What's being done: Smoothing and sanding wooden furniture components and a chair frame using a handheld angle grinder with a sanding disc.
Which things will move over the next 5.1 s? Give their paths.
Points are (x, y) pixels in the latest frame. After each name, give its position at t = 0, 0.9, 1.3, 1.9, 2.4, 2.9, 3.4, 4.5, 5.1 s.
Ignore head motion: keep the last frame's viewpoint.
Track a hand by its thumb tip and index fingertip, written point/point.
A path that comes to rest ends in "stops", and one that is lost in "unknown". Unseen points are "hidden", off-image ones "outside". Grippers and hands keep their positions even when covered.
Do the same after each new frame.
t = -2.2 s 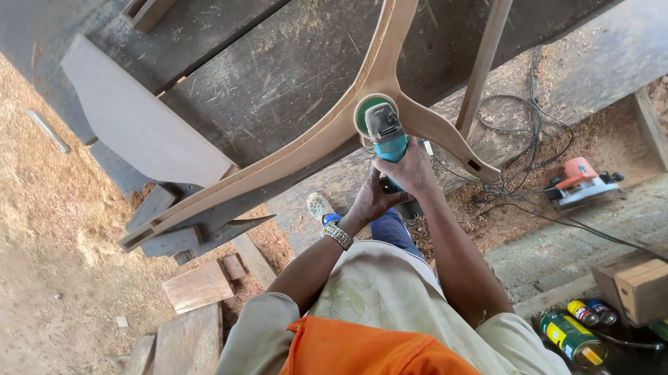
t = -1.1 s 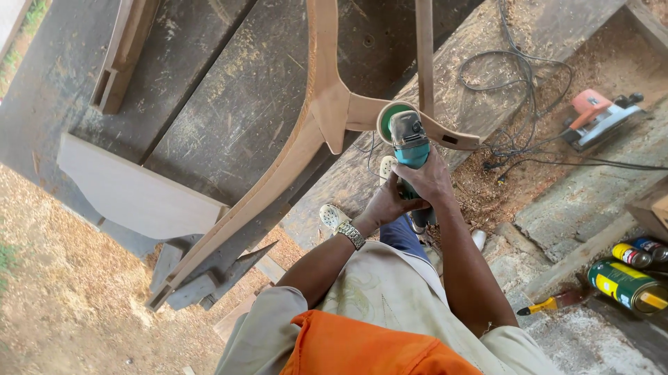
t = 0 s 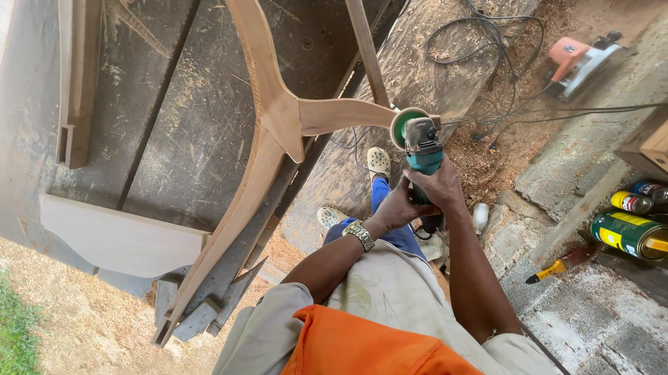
teal angle grinder: (424, 156) (459, 160) (448, 155) (406, 149) (369, 138) (338, 128) (309, 123) (367, 141) (342, 141)
left hand: (437, 211)/(419, 174) (461, 214)/(446, 174) (453, 211)/(438, 169) (417, 206)/(401, 168) (385, 195)/(369, 158) (360, 185)/(344, 151) (337, 179)/(318, 147) (382, 199)/(365, 162) (367, 199)/(348, 164)
right hand: (407, 174)/(422, 157) (439, 174)/(456, 165) (429, 170)/(446, 159) (389, 167)/(405, 152) (352, 157)/(367, 142) (324, 149)/(342, 130) (297, 149)/(321, 128) (350, 161)/(367, 142) (329, 166)/(350, 140)

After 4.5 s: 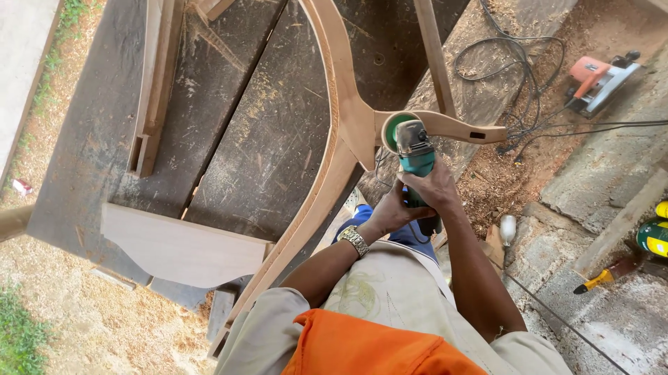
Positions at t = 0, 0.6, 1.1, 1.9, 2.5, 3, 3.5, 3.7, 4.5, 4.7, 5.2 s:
teal angle grinder: (416, 158) (394, 158) (402, 185) (447, 206) (480, 191) (488, 212) (527, 245) (532, 237) (666, 131) outside (579, 54)
curved wooden chair side frame: (337, 55) (337, 55) (337, 55) (337, 55) (337, 55) (337, 55) (337, 55) (337, 55) (337, 55) (381, 48) (345, 108)
left hand: (432, 215)/(412, 178) (419, 215)/(396, 180) (427, 239)/(403, 202) (466, 259)/(443, 221) (358, 250)/(345, 243) (345, 233)/(319, 218) (352, 211)/(341, 177) (341, 220)/(323, 184) (395, 190)/(366, 152) (381, 190)/(353, 156) (285, 226)/(284, 192)
right hand: (401, 177)/(415, 159) (381, 181)/(400, 157) (390, 206)/(407, 183) (435, 230)/(445, 207) (466, 212)/(473, 191) (474, 233)/(481, 217) (505, 253)/(519, 245) (510, 246)/(524, 236) (639, 150)/(652, 137) outside (571, 81)/(582, 50)

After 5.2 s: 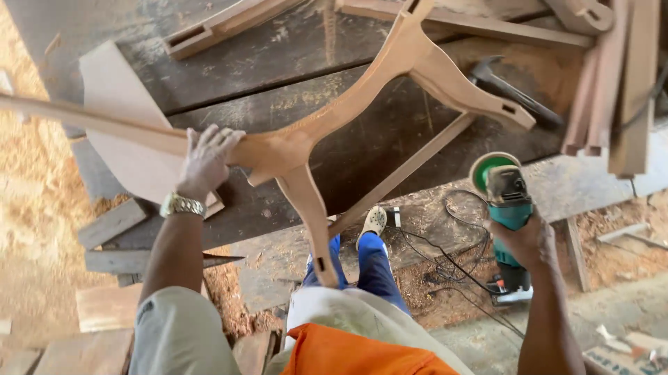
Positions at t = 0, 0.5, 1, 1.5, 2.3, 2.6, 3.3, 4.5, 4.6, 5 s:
teal angle grinder: (509, 210) (388, 161) (303, 171) (286, 174) (331, 151) (351, 144) (392, 120) (378, 117) (371, 118) (369, 123)
curved wooden chair side frame: (344, 109) (309, 115) stops
left hand: (217, 158)/(242, 131) (327, 223)/(309, 191) (343, 205)/(322, 188) (326, 206)/(308, 188) (365, 188)/(348, 172) (384, 182)/(367, 166) (422, 160)/(400, 144) (383, 171)/(372, 137) (376, 170)/(366, 139) (372, 175)/(362, 143)
right hand: (493, 224)/(513, 210) (379, 184)/(390, 165) (303, 194)/(314, 167) (288, 198)/(301, 170) (328, 174)/(342, 150) (347, 166)/(362, 146) (385, 141)/(401, 123) (359, 129)/(390, 118) (353, 130)/(383, 126) (349, 133)/(379, 128)

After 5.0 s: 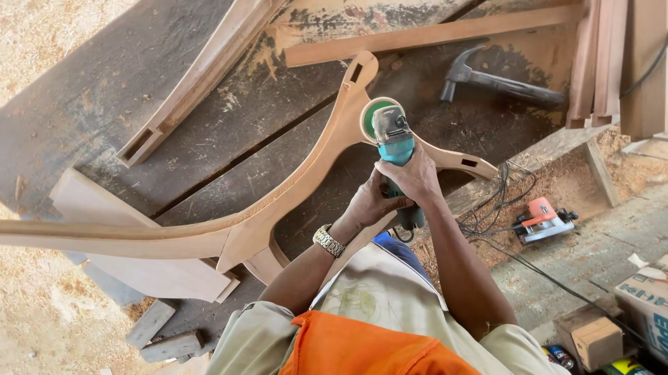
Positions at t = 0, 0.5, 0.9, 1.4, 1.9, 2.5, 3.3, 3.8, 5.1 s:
teal angle grinder: (396, 147) (409, 173) (429, 189) (403, 157) (370, 139) (412, 141) (385, 162) (417, 197) (479, 231)
left hand: (411, 203)/(391, 167) (420, 230)/(403, 192) (437, 245)/(423, 201) (412, 218)/(396, 179) (399, 190)/(374, 162) (428, 198)/(406, 163) (404, 215)/(384, 181) (428, 254)/(411, 215) (474, 289)/(463, 243)
right hand: (378, 165)/(405, 147) (391, 190)/(418, 174) (410, 204)/(432, 194) (388, 176)/(409, 161) (361, 163)/(382, 138) (395, 160)/(417, 145) (369, 181)/(396, 165) (400, 213)/(424, 197) (460, 241)/(477, 231)

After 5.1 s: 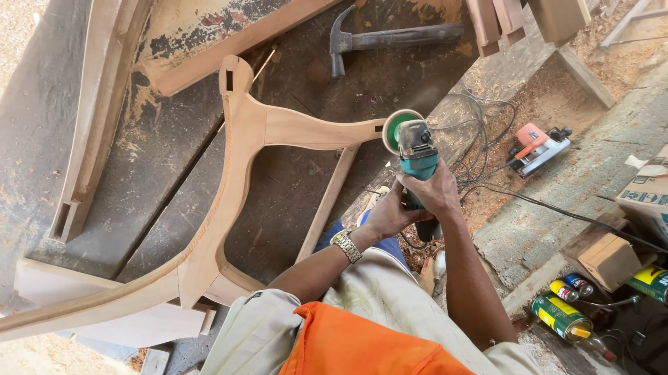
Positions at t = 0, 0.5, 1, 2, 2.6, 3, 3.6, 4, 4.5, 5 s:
teal angle grinder: (419, 161) (434, 164) (409, 162) (314, 144) (320, 132) (405, 133) (420, 151) (368, 215) (359, 248) (358, 251)
left hand: (433, 218)/(413, 180) (444, 220)/(422, 181) (425, 217)/(404, 182) (349, 187)/(324, 163) (357, 174)/(328, 150) (426, 182)/(394, 150) (350, 271)/(319, 262) (411, 245)/(370, 231) (400, 268)/(366, 250) (396, 270)/(365, 252)
right hand: (402, 178)/(419, 163) (416, 181)/(435, 165) (393, 179)/(411, 162) (306, 166)/(330, 139) (312, 158)/(329, 133) (390, 154)/(399, 136) (416, 171)/(416, 149) (380, 236)/(371, 207) (370, 269)/(362, 239) (367, 271)/(362, 242)

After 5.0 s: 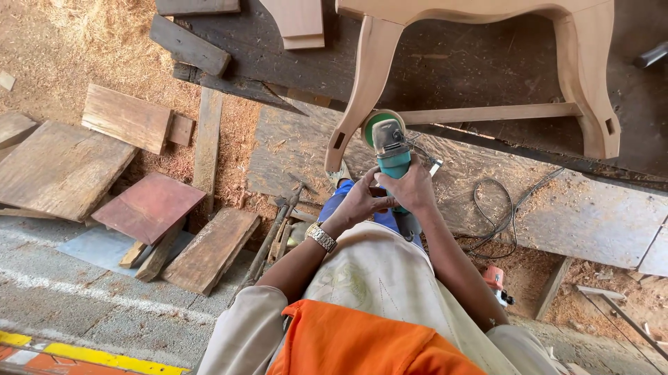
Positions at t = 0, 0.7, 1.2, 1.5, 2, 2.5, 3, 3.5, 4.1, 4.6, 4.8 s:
teal angle grinder: (394, 159) (431, 157) (475, 160) (499, 158) (520, 160) (506, 151) (458, 146) (413, 148) (484, 202) (501, 220) (507, 215)
curved wooden chair side frame: (464, 9) (464, 9) (464, 9) (464, 9) (464, 9) (464, 9) (464, 9) (464, 9) (463, 2) (470, 11) (480, 16)
left hand: (398, 201)/(390, 168) (433, 198)/(424, 164) (473, 199)/(461, 165) (496, 198)/(484, 163) (516, 199)/(503, 164) (506, 192)/(491, 155) (461, 187)/(448, 154) (418, 189)/(409, 156) (334, 136)/(328, 125) (356, 159)/(345, 139) (366, 165)/(354, 149)
right hand: (379, 176)/(399, 161) (416, 173)/(434, 160) (459, 173)/(478, 162) (482, 170)/(502, 162) (502, 172)/(518, 164) (489, 165)/(506, 154) (444, 162)/(459, 148) (401, 165)/(417, 148) (464, 208)/(479, 204) (483, 220)/(491, 221) (488, 215)/(495, 215)

